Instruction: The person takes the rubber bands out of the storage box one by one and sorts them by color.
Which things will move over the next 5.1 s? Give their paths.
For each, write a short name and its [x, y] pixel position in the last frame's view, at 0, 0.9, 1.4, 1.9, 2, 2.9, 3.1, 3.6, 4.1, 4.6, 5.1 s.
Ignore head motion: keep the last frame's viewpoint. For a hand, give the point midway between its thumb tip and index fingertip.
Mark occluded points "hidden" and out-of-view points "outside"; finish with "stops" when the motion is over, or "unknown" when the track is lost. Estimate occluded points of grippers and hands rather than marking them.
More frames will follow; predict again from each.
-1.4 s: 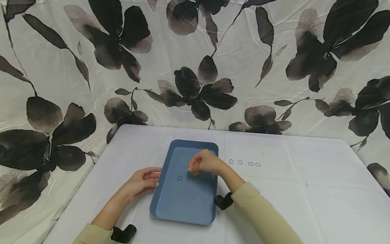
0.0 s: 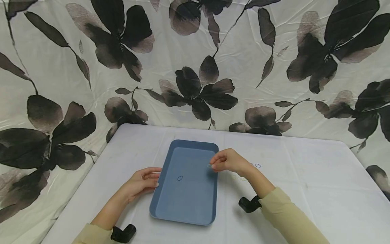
yellow rubber band: [210, 165] [225, 170] [238, 170] [251, 172] [254, 174] [260, 179] stops
right hand: [205, 165] [220, 166] [233, 167] [246, 171] [248, 172] [255, 178] [255, 178] [249, 168] [233, 157] [218, 153] [204, 154]

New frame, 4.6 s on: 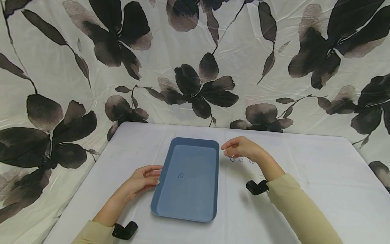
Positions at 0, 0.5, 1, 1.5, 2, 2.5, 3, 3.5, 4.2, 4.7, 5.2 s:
blue rubber band: [180, 176] [180, 176] [180, 176] [180, 176] [180, 176] [180, 177] [182, 169] [184, 161] [192, 158] [203, 157] [216, 157]
right hand: [218, 151] [205, 152] [191, 159] [180, 167] [176, 174] [176, 176] [180, 169] [180, 161] [188, 156] [198, 156] [211, 156]

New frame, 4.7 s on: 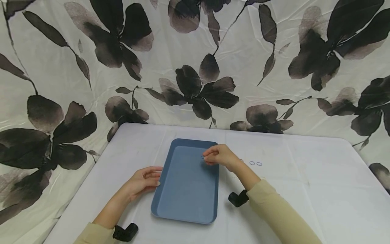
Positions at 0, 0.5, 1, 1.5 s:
blue rubber band: [204, 158] [217, 158] [232, 158] hidden
right hand: [199, 157] [211, 157] [227, 156] unknown

